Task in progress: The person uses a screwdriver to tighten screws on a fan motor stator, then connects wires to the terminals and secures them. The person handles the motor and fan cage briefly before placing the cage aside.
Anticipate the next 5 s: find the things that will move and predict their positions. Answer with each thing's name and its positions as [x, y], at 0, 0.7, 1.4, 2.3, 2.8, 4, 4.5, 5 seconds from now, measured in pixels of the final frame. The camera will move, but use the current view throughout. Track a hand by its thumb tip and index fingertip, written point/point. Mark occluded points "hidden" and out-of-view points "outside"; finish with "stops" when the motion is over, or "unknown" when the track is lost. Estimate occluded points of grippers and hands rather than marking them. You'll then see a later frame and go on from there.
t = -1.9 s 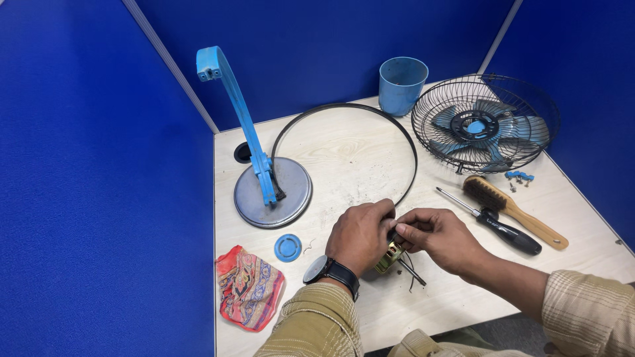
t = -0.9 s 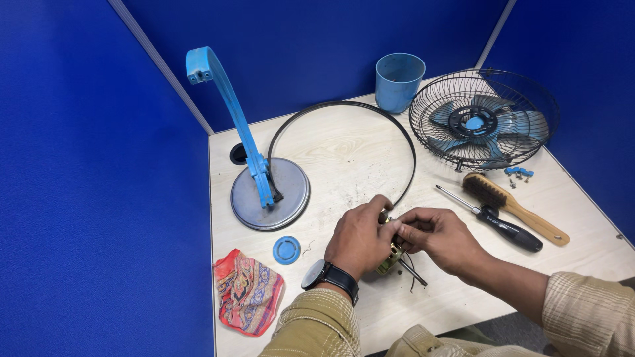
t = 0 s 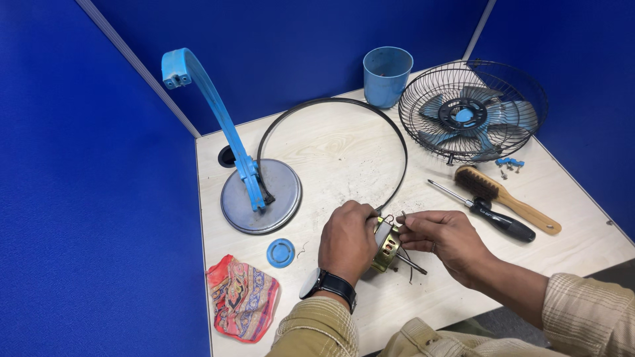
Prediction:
brass-colored fan motor: [384, 244] [387, 246] [386, 246] [382, 244] [385, 243] [390, 241] [399, 236] [394, 242]
left hand: [374, 220]/[374, 217] [377, 225]/[377, 224] [375, 227]/[373, 225] [364, 232]/[361, 231] [364, 229]/[362, 228] [360, 231]/[360, 235] [378, 227]/[371, 217] [372, 237]/[369, 224]
right hand: [410, 221]/[400, 222] [403, 236]/[403, 236] [395, 232]/[399, 223] [376, 244]/[384, 220] [378, 243]/[383, 216] [398, 238]/[391, 218] [413, 228]/[405, 219] [407, 232]/[404, 228]

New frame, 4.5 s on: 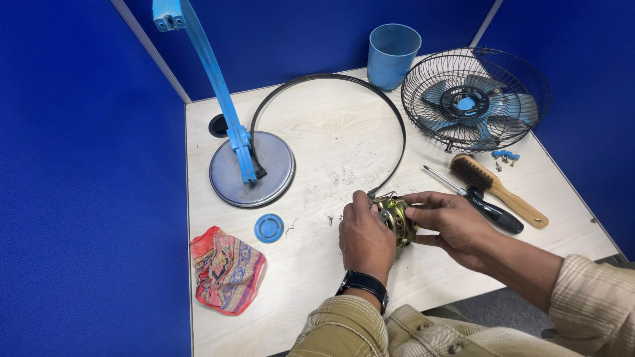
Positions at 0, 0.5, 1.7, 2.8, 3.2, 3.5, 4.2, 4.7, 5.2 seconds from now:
left hand: [374, 211]/[367, 201] [367, 220]/[365, 208] [368, 207]/[367, 206] [369, 217]/[371, 208] [371, 212]/[371, 211] [371, 211]/[369, 214] [367, 216]/[363, 214] [375, 219]/[374, 208] [371, 211]/[372, 210]
right hand: [409, 214]/[401, 205] [403, 218]/[399, 214] [386, 227]/[387, 210] stops

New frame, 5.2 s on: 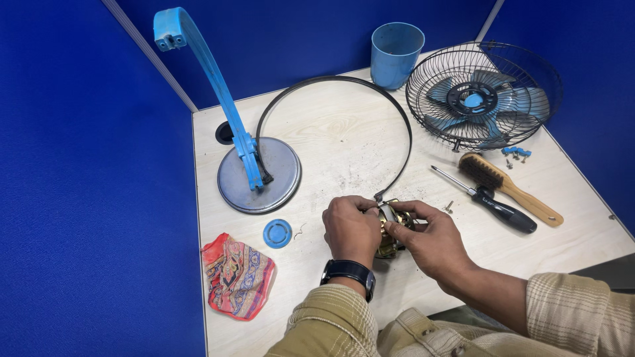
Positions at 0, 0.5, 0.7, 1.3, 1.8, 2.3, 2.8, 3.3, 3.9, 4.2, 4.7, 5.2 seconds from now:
brass-colored fan motor: [389, 228] [391, 225] [389, 223] [389, 223] [379, 221] stops
black-handled screwdriver: [487, 201] [487, 201] [487, 201] [487, 201] [486, 199] [459, 205] [456, 209] [452, 207] [451, 210] [452, 197] stops
left hand: [376, 211]/[376, 211] [379, 212]/[376, 206] [389, 217]/[373, 204] [384, 224]/[374, 211] [370, 220]/[362, 206] [368, 224]/[357, 207] [368, 221]/[358, 206] [367, 221]/[359, 206] [366, 220]/[362, 206] [367, 220]/[364, 204] [365, 220]/[358, 205] [367, 221]/[354, 200]
right hand: [389, 227]/[390, 211] [390, 227]/[390, 209] [394, 221]/[391, 208] [415, 208]/[413, 207] [500, 219]/[504, 207] [463, 216]/[461, 206] [459, 222]/[452, 208] [464, 219]/[451, 203] [469, 203]/[473, 205] [493, 189]/[489, 189] [483, 186]/[486, 203] [487, 182]/[491, 205]

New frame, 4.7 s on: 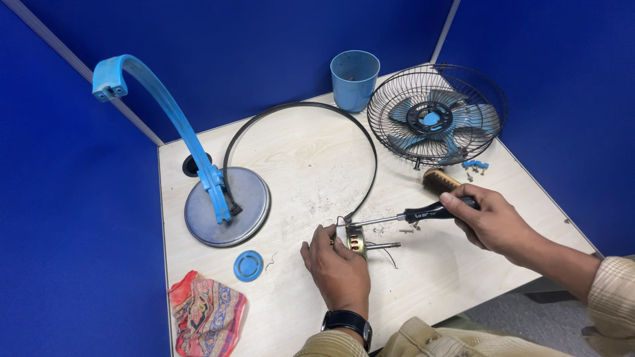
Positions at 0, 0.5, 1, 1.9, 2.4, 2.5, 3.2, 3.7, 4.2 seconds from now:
right hand: [444, 199]/[450, 215] [448, 196]/[454, 217] [456, 205]/[450, 204] [447, 217]/[446, 216] [442, 212]/[442, 222] [443, 210]/[451, 230] [445, 222]/[444, 221] [441, 221]/[442, 231] [446, 220]/[446, 226]

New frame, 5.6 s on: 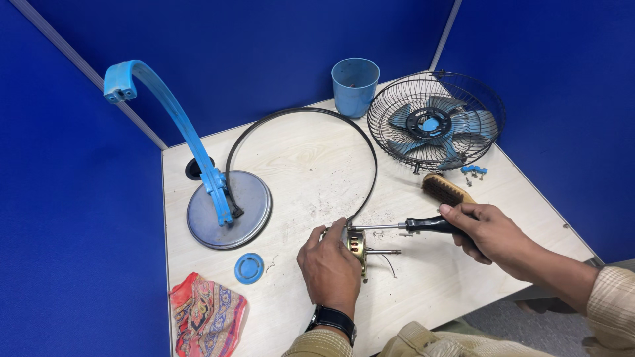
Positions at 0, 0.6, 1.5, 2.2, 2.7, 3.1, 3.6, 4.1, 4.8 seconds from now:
left hand: [339, 245]/[340, 219] [339, 247]/[340, 223] [339, 247]/[339, 221] [339, 249]/[340, 221] [357, 239]/[332, 217] [367, 251]/[339, 218] [372, 253]/[331, 216] [373, 253]/[334, 218] [357, 249]/[333, 224]
right hand: [445, 213]/[450, 234] [444, 218]/[448, 228] [442, 211]/[458, 237] [445, 209]/[454, 241] [440, 207]/[447, 225] [441, 201]/[445, 215] [445, 202]/[459, 223] [439, 201]/[457, 223] [434, 208]/[447, 229]

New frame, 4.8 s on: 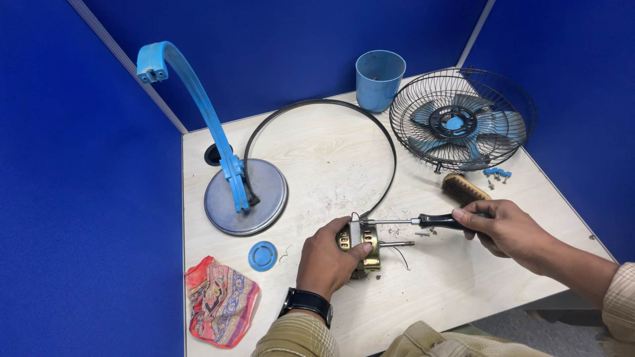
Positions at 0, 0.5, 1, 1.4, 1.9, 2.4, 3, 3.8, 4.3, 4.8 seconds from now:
black-handled screwdriver: [429, 221] [429, 217] [428, 216] [427, 216] [428, 223] [427, 226] [446, 216] [435, 212] [439, 220] [439, 220]
left hand: [371, 248]/[348, 221] [372, 249]/[349, 224] [372, 249]/[350, 225] [372, 249]/[349, 224] [373, 248]/[349, 223] [372, 248]/[348, 223] [377, 257]/[352, 221] [387, 262]/[348, 241] [383, 283]/[339, 219] [372, 286]/[349, 227]
right hand: [453, 211]/[464, 233] [453, 212]/[456, 217] [452, 207]/[454, 208] [452, 202]/[454, 213] [443, 226]/[449, 226] [442, 222]/[449, 232] [462, 220]/[467, 222] [432, 225]/[442, 218] [383, 271]/[383, 225] [383, 280]/[373, 220]

